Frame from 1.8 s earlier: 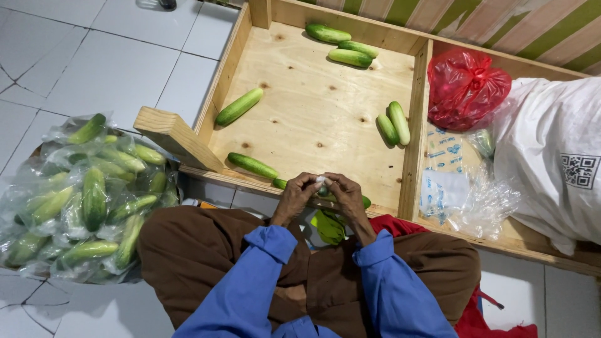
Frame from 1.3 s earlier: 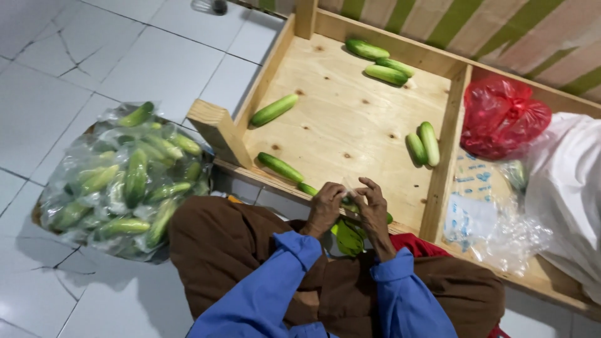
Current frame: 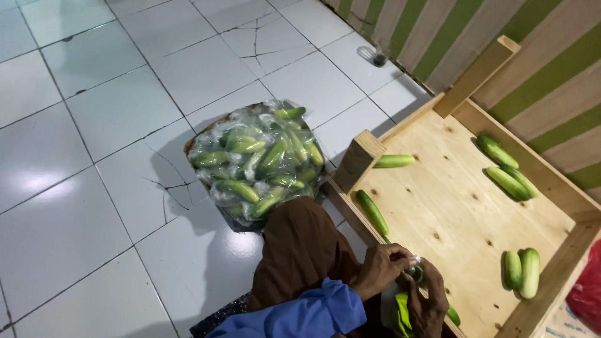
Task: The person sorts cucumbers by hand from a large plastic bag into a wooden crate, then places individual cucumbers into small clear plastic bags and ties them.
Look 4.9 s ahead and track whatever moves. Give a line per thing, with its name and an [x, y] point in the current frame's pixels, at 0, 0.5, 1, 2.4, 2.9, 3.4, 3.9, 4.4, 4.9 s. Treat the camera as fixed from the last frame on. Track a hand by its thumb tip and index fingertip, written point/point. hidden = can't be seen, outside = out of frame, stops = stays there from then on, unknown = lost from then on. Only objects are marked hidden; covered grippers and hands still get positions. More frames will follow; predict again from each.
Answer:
cucumber in clear plastic bag: [414, 271] [359, 232] [295, 178] [260, 122] [261, 125] [256, 124] stops
left hand: [415, 261]/[413, 260] [350, 219]/[353, 219] [272, 159]/[275, 155] [245, 108]/[247, 109] [242, 115]/[239, 118] [240, 113]/[241, 112] [235, 113]/[238, 112] [238, 98]/[241, 94] [300, 182]/[303, 175]
right hand: [407, 278]/[421, 261] [352, 240]/[380, 215] [298, 191]/[321, 178] [269, 141]/[272, 126] [256, 140]/[265, 123] [257, 138]/[262, 124] [259, 138]/[266, 128] [272, 153]/[271, 141] [305, 183]/[311, 169]

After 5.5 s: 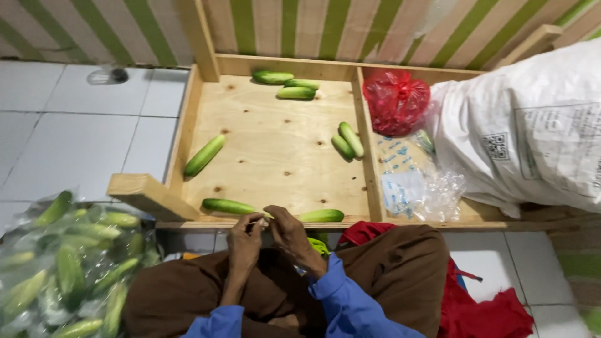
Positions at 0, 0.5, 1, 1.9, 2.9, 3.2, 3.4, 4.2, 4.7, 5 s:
short green cucumber: [342, 147] [342, 147] [342, 147] [344, 148] [297, 191] [298, 193] [294, 196] [307, 198] [311, 206] [311, 205]
neon green cloth: [318, 247] [318, 247] [318, 247] [318, 247] [318, 247] [308, 254] [301, 258] [310, 213] [318, 201] [313, 224]
left hand: [261, 219]/[263, 212] [318, 196]/[324, 191] [336, 190]/[337, 177] [334, 194]/[331, 185] [299, 186]/[290, 179] [296, 187]/[288, 177] [290, 187]/[288, 177] [299, 196]/[306, 191] [303, 194]/[312, 192] [303, 191]/[316, 188]
right hand: [270, 219]/[264, 210] [327, 194]/[336, 183] [340, 175]/[349, 165] [346, 163]/[354, 156] [309, 237]/[314, 234] [310, 264]/[300, 237] [308, 261]/[312, 261] [313, 227]/[307, 208] [324, 214]/[324, 200] [317, 236]/[315, 222]

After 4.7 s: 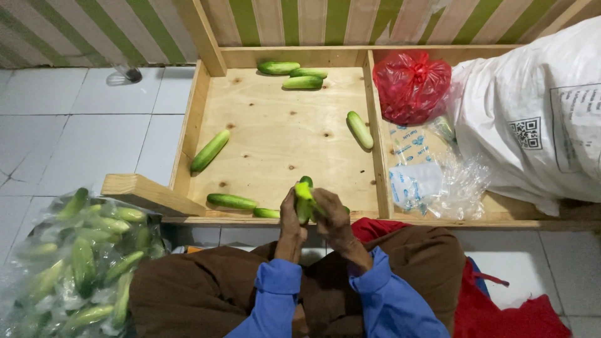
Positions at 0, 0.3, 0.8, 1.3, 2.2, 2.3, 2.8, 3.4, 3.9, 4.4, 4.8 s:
short green cucumber: [304, 199] [303, 198] [309, 205] [311, 209] [309, 197] [311, 204] [317, 207] [315, 194] [326, 205] [313, 199] [296, 196]
neon green cloth: [304, 194] [297, 218] [311, 199] [322, 192] [308, 217] [317, 199] [331, 186] [310, 217] [342, 182] [322, 220] [312, 233]
left hand: [295, 187]/[305, 185] [292, 184]/[307, 181] [301, 190]/[308, 183] [304, 190]/[309, 184] [299, 187]/[305, 182] [301, 189]/[308, 184] [309, 190]/[315, 183] [305, 185]/[308, 179] [319, 195]/[323, 188] [304, 191]/[317, 196] [290, 184]/[300, 192]
right hand: [311, 207]/[310, 193] [302, 230]/[298, 217] [318, 211]/[319, 195] [326, 200]/[329, 187] [310, 225]/[312, 212] [322, 209]/[325, 195] [335, 194]/[340, 184] [310, 226]/[312, 212] [346, 183]/[355, 164] [325, 210]/[318, 217] [312, 232]/[310, 221]

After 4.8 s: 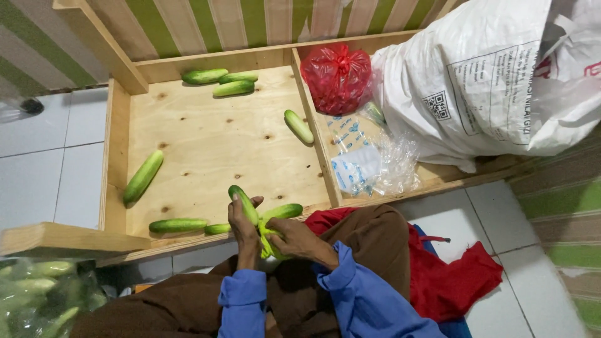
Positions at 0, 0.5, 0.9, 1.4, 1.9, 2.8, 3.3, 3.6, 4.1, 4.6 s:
short green cucumber: [244, 205] [246, 203] [246, 188] [334, 166] [352, 178] [351, 176] [290, 185] [255, 205] stops
small clear plastic bag: hidden hidden hidden hidden hidden [373, 156] [309, 148] [281, 184] [263, 185] [257, 182]
left hand: [235, 194]/[249, 200] [245, 189]/[248, 199] [248, 176]/[244, 185] [346, 167]/[332, 165] [358, 184]/[348, 176] [357, 184]/[363, 170] [280, 181]/[290, 173] [228, 189]/[260, 190] [248, 195]/[259, 198] [252, 194]/[259, 197]
right hand: [269, 237]/[265, 227] [273, 252]/[267, 242] [281, 248]/[279, 244] [362, 177]/[369, 167] [366, 180]/[371, 176] [371, 161]/[366, 158] [335, 159]/[324, 158] [300, 171]/[293, 178] [284, 172]/[278, 163] [260, 198]/[256, 173]

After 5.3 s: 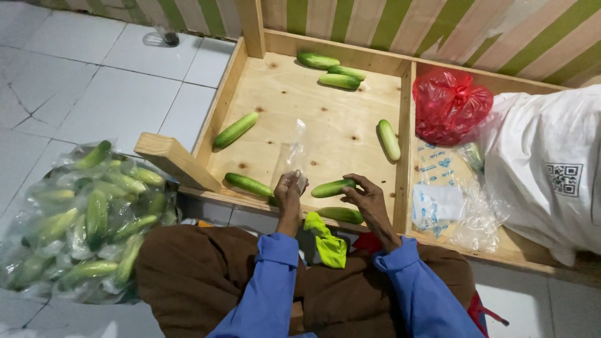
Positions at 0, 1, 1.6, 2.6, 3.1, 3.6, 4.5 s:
short green cucumber: [333, 189] [337, 183] [337, 183] [317, 190] [322, 180] [325, 189] [324, 191]
small clear plastic bag: [293, 160] [281, 175] [285, 177] [310, 166] [324, 177] [322, 193] [322, 197]
left hand: [298, 172]/[297, 172] [295, 171]/[301, 172] [302, 168]/[302, 175] [324, 173]/[319, 179] [330, 187]/[317, 183] [321, 210]/[312, 196] [316, 211]/[312, 198]
right hand: [342, 189]/[344, 175] [342, 190]/[349, 175] [343, 189]/[350, 175] [315, 202]/[324, 186] [327, 222]/[328, 205] [327, 226]/[330, 217] [335, 219]/[334, 213]

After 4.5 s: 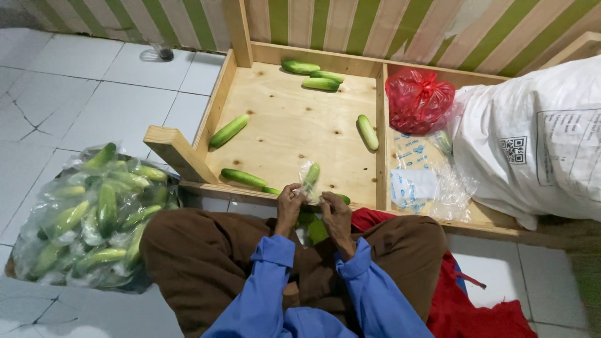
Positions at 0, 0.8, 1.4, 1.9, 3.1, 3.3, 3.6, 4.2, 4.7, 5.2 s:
short green cucumber: [311, 177] [310, 185] [303, 190] [303, 194] [297, 196] [296, 190] [296, 194] [296, 192] [296, 197] [299, 190]
small clear plastic bag: [310, 182] [307, 191] [299, 198] [303, 193] [300, 188] [299, 185] [298, 186] [298, 188] [298, 191] [300, 186]
left hand: [305, 195]/[301, 185] [301, 202]/[302, 188] [282, 210]/[287, 189] [293, 186]/[294, 186] [293, 171]/[294, 172] [295, 177]/[296, 176] [284, 174]/[290, 175] [299, 182]/[296, 179] [296, 182]/[295, 179] [299, 175]/[295, 174]
right hand: [323, 201]/[322, 195] [317, 219]/[311, 209] [313, 214]/[307, 207] [315, 197]/[318, 190] [331, 171]/[318, 168] [325, 179]/[320, 166] [318, 175]/[318, 173] [320, 180]/[320, 174] [316, 180]/[316, 177] [319, 212]/[323, 201]

